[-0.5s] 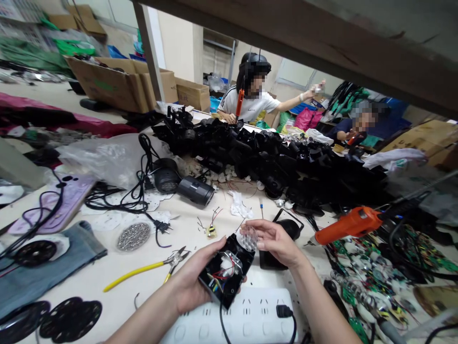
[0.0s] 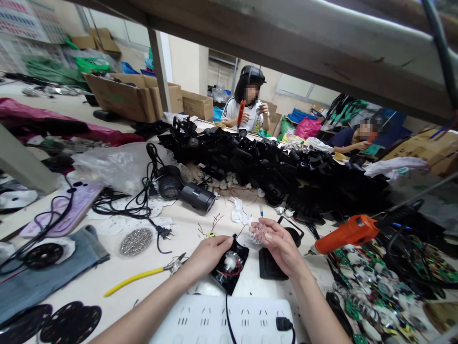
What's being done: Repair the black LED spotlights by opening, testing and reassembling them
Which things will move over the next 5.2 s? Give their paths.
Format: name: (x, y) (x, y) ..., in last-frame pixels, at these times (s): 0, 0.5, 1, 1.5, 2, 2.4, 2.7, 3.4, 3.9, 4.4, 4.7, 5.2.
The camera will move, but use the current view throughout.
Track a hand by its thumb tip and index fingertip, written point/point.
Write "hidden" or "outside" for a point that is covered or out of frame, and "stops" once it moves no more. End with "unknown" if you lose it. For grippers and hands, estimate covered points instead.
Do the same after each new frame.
clear faceted round lens: (258, 234) (265, 221) (255, 216) (247, 225) (246, 234) (244, 239) (250, 240) (251, 244) (247, 239) (241, 243) (253, 235) (250, 237)
white wiping tissue: (240, 213) (249, 206) (251, 216) (242, 220) (241, 232) (238, 234) (242, 238) (244, 241) (250, 240) (220, 236) (161, 211) (165, 209)
left hand: (235, 239)/(235, 244) (256, 207)/(257, 204) (257, 223)/(254, 218) (238, 218)/(243, 220) (233, 212)/(249, 228) (233, 215)/(245, 227) (241, 233)/(246, 227) (243, 239)/(246, 230) (244, 242)/(248, 229) (217, 230)/(216, 226) (166, 212)/(169, 209) (207, 226)/(205, 229)
right hand: (265, 234)/(260, 221) (270, 221)/(267, 210) (254, 227)/(256, 209) (251, 238)/(251, 210) (245, 241)/(246, 213) (245, 245)/(245, 218) (246, 246)/(248, 218) (242, 250)/(249, 222) (242, 244)/(248, 219) (240, 247)/(242, 220) (251, 237)/(250, 219) (250, 242)/(247, 226)

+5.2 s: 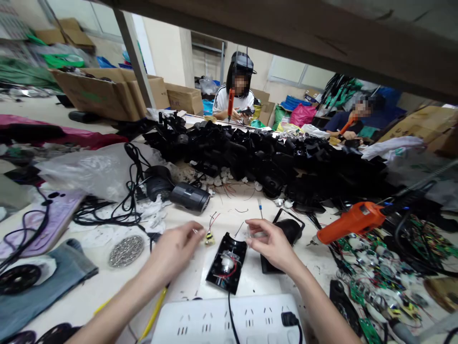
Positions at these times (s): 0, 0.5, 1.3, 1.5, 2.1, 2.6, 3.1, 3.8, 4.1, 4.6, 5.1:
black spotlight body with power cord: (227, 263) (231, 260) (247, 291) (247, 291) (245, 295) (252, 289) (250, 295) (223, 279) (224, 277) (225, 279) (236, 283)
clear faceted round lens: (250, 235) (258, 240) (274, 257) (272, 260) (267, 263) (258, 253) (248, 249) (235, 244) (236, 242) (231, 245) (236, 257)
left hand: (202, 228)/(200, 231) (228, 240)/(228, 247) (248, 252)/(254, 261) (247, 254)/(253, 261) (248, 254)/(253, 262) (251, 252)/(255, 261) (251, 251)/(245, 266) (221, 250)/(229, 254) (221, 249)/(230, 250) (217, 271)/(221, 241) (224, 296)/(226, 246)
right hand: (249, 240)/(245, 223) (258, 243)/(257, 224) (286, 274)/(271, 241) (280, 277)/(266, 247) (274, 278)/(261, 253) (256, 215)/(247, 250) (249, 216)/(254, 252) (273, 229)/(289, 211) (273, 230)/(288, 209) (264, 288)/(258, 299) (256, 313)/(242, 300)

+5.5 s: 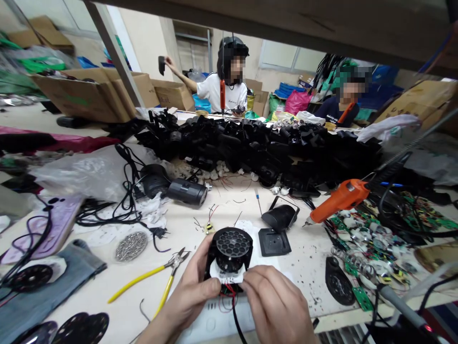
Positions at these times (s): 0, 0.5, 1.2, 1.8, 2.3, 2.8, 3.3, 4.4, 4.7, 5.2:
black spotlight body with power cord: (230, 263) (231, 264) (231, 264) (228, 258) (224, 268) (221, 252) (223, 257) (222, 258) (231, 259) (236, 262)
clear faceted round lens: (233, 242) (234, 242) (238, 236) (234, 225) (230, 239) (229, 226) (230, 229) hidden hidden hidden
black spotlight cover with bracket: (280, 217) (280, 217) (280, 217) (280, 217) (280, 217) (275, 216) (275, 217) (254, 208) (234, 203) (223, 206)
left hand: (219, 278)/(225, 234) (219, 284)/(228, 235) (224, 270)/(227, 234) (226, 249)/(229, 229) (214, 269)/(220, 234) (216, 232)/(225, 235) (218, 234)/(229, 242) (213, 231)/(228, 240) (219, 233)/(237, 245) (232, 234)/(243, 245)
right hand: (250, 286)/(240, 282) (250, 281)/(241, 273) (251, 275)/(241, 269) (252, 264)/(243, 253) (268, 214)/(286, 192) (275, 222)/(282, 198) (275, 219)/(283, 199) (259, 216)/(280, 183) (240, 211)/(259, 177) (229, 213)/(242, 180)

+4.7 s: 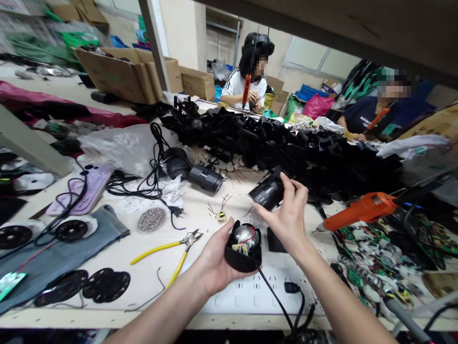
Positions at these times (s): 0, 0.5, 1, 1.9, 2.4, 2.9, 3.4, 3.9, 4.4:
black spotlight cover with bracket: (268, 192) (255, 194) (267, 184) (258, 225) (258, 228) (257, 227) (260, 229) (257, 230) (254, 228)
left hand: (235, 221)/(251, 235) (247, 224)/(256, 236) (244, 221)/(252, 230) (233, 213)/(252, 226) (234, 213)/(255, 225) (232, 211)/(256, 224) (234, 211)/(257, 226) (232, 211)/(257, 224) (235, 213)/(252, 222)
right hand: (257, 204)/(281, 174) (245, 205)/(264, 175) (255, 198)/(277, 167) (255, 233)/(261, 193) (254, 236)/(258, 196) (252, 243)/(258, 199) (251, 251)/(258, 200) (249, 256)/(258, 202) (249, 260)/(259, 205)

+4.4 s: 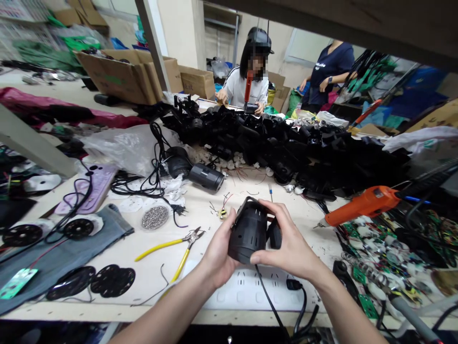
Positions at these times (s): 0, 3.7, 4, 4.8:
black spotlight body with power cord: (245, 241) outside outside hidden
black spotlight cover with bracket: (251, 225) outside outside hidden
right hand: (249, 257)/(259, 202) outside outside (296, 303)/(293, 295)

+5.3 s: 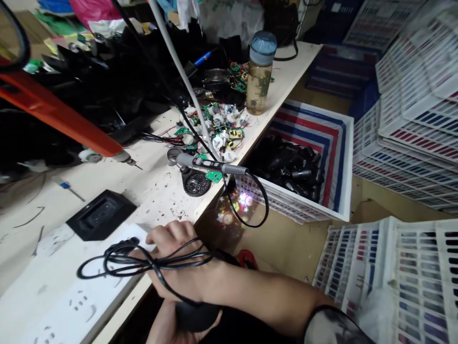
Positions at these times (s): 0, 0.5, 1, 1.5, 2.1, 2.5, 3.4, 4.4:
black spotlight body with power cord: hidden (195, 288) (208, 288) (209, 298) (194, 301) (194, 291) (207, 299) (211, 296)
black spotlight cover with bracket: hidden (193, 270) (199, 268) (203, 274) hidden hidden (200, 279) (207, 275)
right hand: (142, 268)/(140, 256) (206, 246)/(192, 248) (223, 237)/(207, 250) (219, 239)/(208, 261) (190, 328)/(178, 300) (181, 316)/(182, 310) (211, 245)/(208, 265) (219, 235)/(214, 257)

